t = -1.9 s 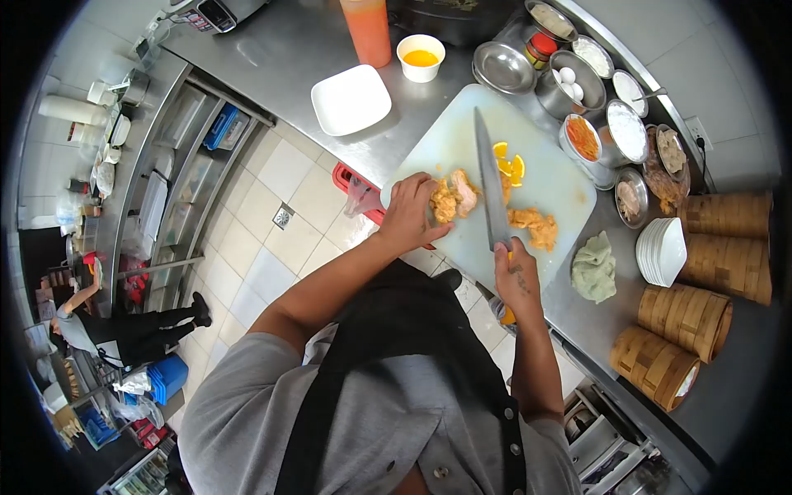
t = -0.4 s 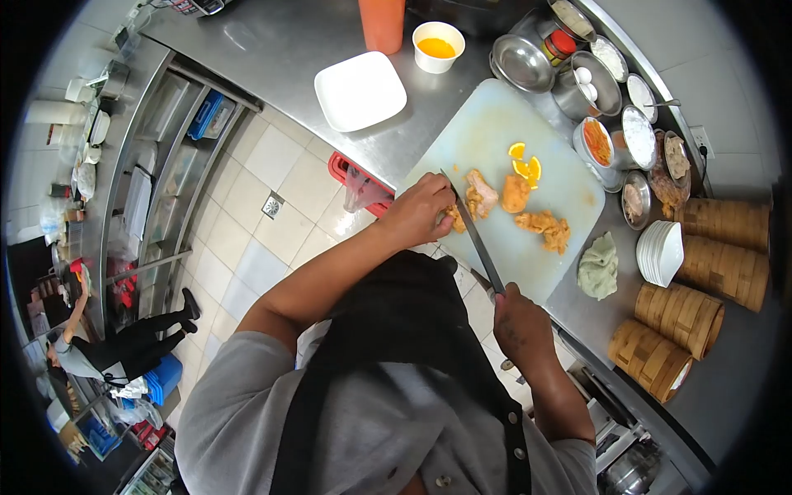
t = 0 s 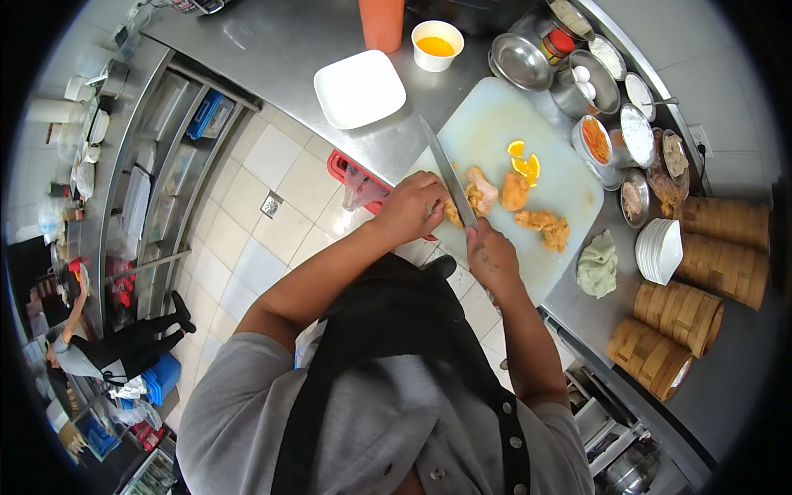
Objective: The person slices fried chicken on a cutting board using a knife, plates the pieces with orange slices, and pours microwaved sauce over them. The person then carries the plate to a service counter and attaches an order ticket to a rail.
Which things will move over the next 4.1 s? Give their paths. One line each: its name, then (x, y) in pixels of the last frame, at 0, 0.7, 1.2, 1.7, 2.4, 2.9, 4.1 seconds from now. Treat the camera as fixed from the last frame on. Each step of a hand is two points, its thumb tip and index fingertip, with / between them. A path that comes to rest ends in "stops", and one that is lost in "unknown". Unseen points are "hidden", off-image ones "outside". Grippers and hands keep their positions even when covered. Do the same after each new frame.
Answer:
large knife with orange handle: (457, 194) (463, 231) (507, 223) (498, 212) (493, 213) (490, 218) (437, 109)
fried chicken piece: (468, 199) (465, 199) (470, 201) (467, 199) (463, 201) (468, 197) (363, 89)
left hand: (439, 207)/(444, 200) (431, 211)/(436, 203) (448, 202)/(450, 188) (449, 195)/(452, 177) (452, 244)/(437, 176) (455, 226)/(458, 168) (359, 107)/(341, 67)
right hand: (471, 231)/(479, 236) (473, 268)/(482, 270) (524, 266)/(531, 270) (512, 250)/(517, 252) (503, 254)/(510, 255) (493, 252)/(493, 256) (457, 145)/(469, 150)

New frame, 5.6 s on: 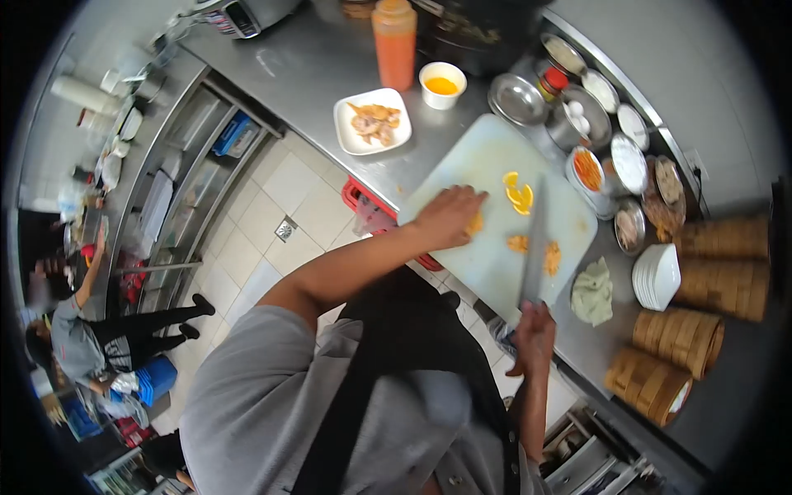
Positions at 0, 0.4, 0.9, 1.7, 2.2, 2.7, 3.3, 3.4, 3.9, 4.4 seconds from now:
large knife with orange handle: (533, 266) (492, 254) (470, 207) (481, 241) (467, 204) (484, 233) (460, 207) (467, 211) (514, 247) (501, 248)
left hand: (466, 237)/(483, 197) (460, 223)/(465, 213) (453, 218)/(455, 209) (455, 225)/(457, 217) (456, 218)/(456, 212) (451, 221)/(453, 213) (449, 224)/(452, 215) (449, 224)/(455, 210) (432, 177)/(435, 152) (475, 204)/(481, 193)
right hand: (527, 304)/(525, 309) (504, 294)/(509, 302) (476, 241)/(483, 248) (495, 275)/(502, 283) (479, 234)/(486, 240) (501, 267)/(509, 273) (472, 240)/(481, 244) (482, 242)/(489, 248) (517, 284)/(518, 293) (507, 279)/(510, 287)

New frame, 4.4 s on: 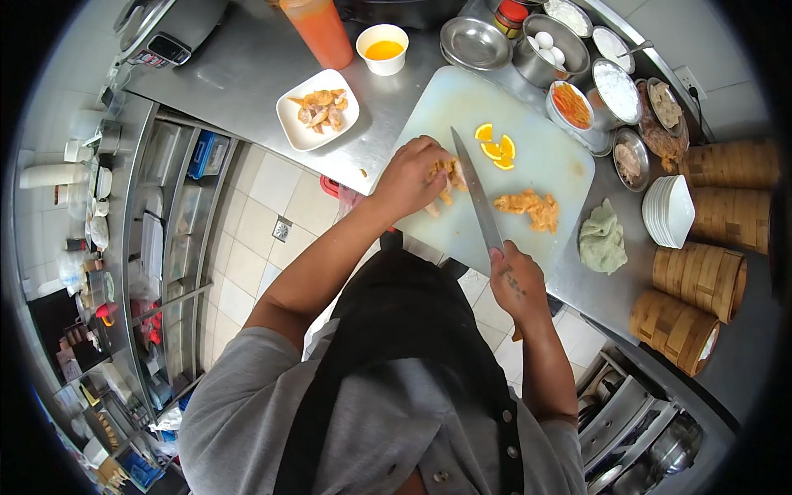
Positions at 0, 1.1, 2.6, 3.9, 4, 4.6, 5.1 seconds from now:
large knife with orange handle: (485, 217) (477, 202) (516, 192) (493, 222) (492, 217) (464, 187) (483, 209)
fried chicken piece: (448, 179) (440, 177) (314, 122) stops
fried chicken piece: (514, 203) (514, 203) (514, 203) (450, 182) (450, 186) (450, 191) (430, 184)
fried chicken piece: (543, 213) (543, 213) (543, 213) (468, 190) (468, 191) (490, 178) (490, 178)
left hand: (443, 175)/(447, 160) (427, 216)/(425, 149) (418, 198)/(420, 185) (447, 197)/(440, 185) (447, 199)/(440, 190) (445, 206)/(440, 192) (409, 192)/(411, 170)
right hand: (498, 252)/(504, 259) (487, 231)/(493, 233) (516, 233)/(514, 246) (505, 259)/(511, 266) (503, 259)/(509, 267) (471, 220)/(480, 226) (497, 249)/(504, 255)

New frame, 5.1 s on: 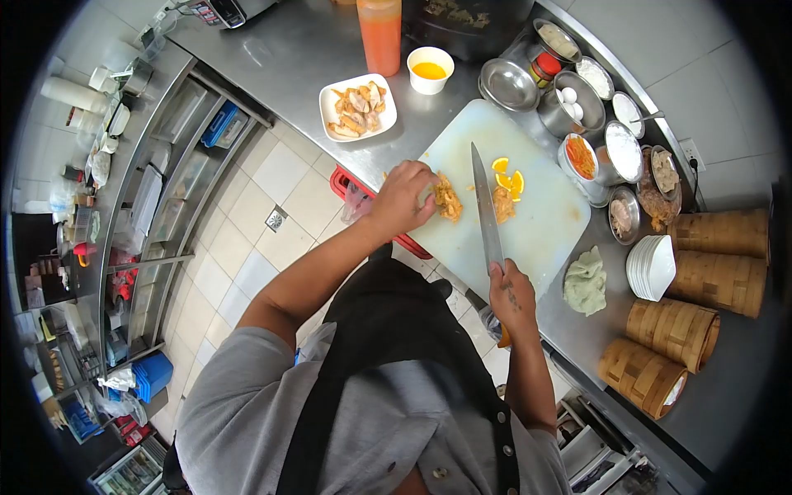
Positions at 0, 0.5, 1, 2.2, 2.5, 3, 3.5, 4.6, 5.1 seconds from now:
large knife with orange handle: (489, 229) (472, 231) (461, 204) (461, 204) (478, 218) (449, 205) (388, 109) (495, 243) (483, 229)
fried chicken piece: (447, 198) (450, 206) (441, 202) (440, 203) (448, 201) (431, 185) (362, 105) stops
fried chicken piece: (502, 204) (502, 204) (502, 204) (502, 204) (502, 204) (502, 204) hidden (474, 218) (472, 216)
left hand: (429, 199)/(436, 180) (443, 213)/(448, 201) (430, 209)/(436, 194) (422, 221)/(423, 189) (438, 231)/(439, 177) (434, 210)/(425, 159) (356, 127)/(338, 86) (463, 227)/(469, 209) (462, 224)/(468, 211)
right hand: (495, 267)/(500, 274) (485, 265)/(490, 273) (468, 229)/(471, 237) (469, 235)/(474, 243) (483, 250)/(489, 256) (454, 234)/(462, 241) (405, 134)/(420, 141) (503, 279)/(508, 286) (490, 261)/(497, 267)

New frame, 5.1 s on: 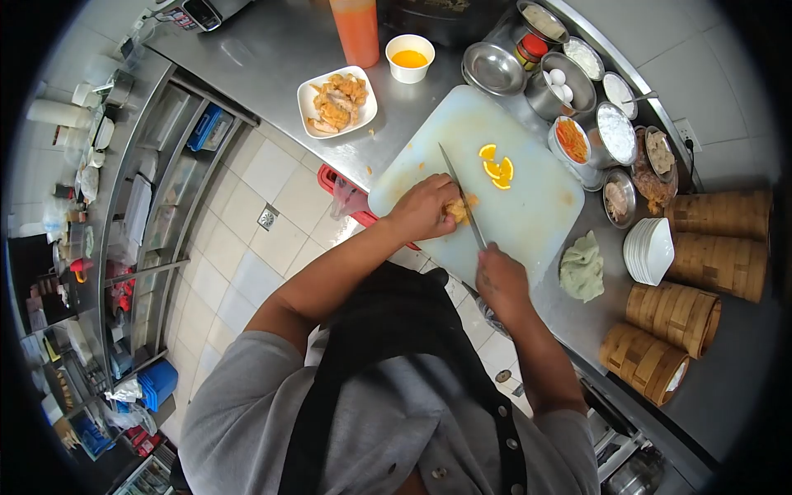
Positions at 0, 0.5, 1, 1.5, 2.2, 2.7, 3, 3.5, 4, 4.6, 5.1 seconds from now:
large knife with orange handle: (471, 220) (476, 230) (462, 198) (464, 234) (499, 213) (465, 224) (411, 156) (385, 107) (399, 115) (448, 164) (548, 219)
fried chicken piece: (459, 208) (459, 209) (451, 208) (460, 209) (458, 204) (447, 209) (376, 135) (333, 97) stops
left hand: (450, 216)/(454, 202) (447, 216)/(450, 205) (435, 220)/(438, 207) (438, 220)/(443, 210) (436, 234)/(441, 179) (446, 235)/(445, 184) (385, 160)/(365, 111) (318, 112)/(309, 81) (310, 106)/(315, 84) (282, 87)/(276, 67) (485, 152)/(483, 135)
right hand: (481, 253)/(488, 259) (490, 264)/(497, 271) (473, 227)/(480, 233) (474, 267)/(478, 276) (508, 246)/(514, 251) (472, 254)/(476, 268) (414, 180)/(426, 188) (391, 126)/(404, 132) (398, 136)/(412, 143) (439, 195)/(440, 209) (539, 262)/(557, 257)

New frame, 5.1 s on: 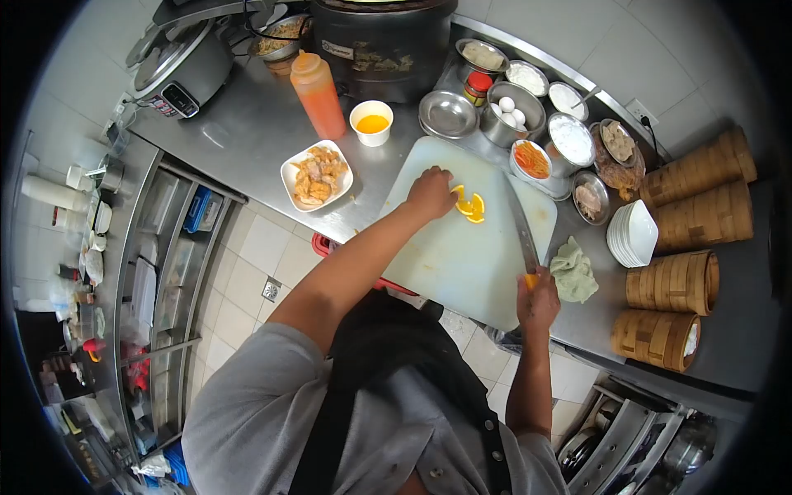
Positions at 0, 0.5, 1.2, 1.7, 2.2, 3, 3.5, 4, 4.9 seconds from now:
orange slice: (458, 192) (443, 180) (300, 162) stops
orange slice: (475, 217) (475, 217) (478, 212) (329, 193) stops
orange slice: (476, 204) (476, 204) (476, 204) (476, 204) (479, 218) (325, 159) stops
orange slice: (464, 207) (464, 207) (464, 207) (464, 207) (464, 207) (464, 207) (466, 208) (304, 179) (291, 174)
left hand: (453, 195)/(449, 179) (446, 186)/(439, 179) (296, 158)/(296, 154) (300, 155)/(302, 151) (303, 152)/(304, 151) (289, 158)/(289, 154) (255, 177)/(255, 173) (276, 169)/(277, 166) (330, 234)/(332, 228)
right hand: (523, 279)/(538, 269) (462, 242)/(468, 230) (479, 201)/(486, 201) (321, 194)/(331, 192) (475, 220)/(495, 223) (326, 150)/(332, 145) (462, 212)/(478, 215) (306, 183)/(309, 176) (530, 282)/(546, 267)

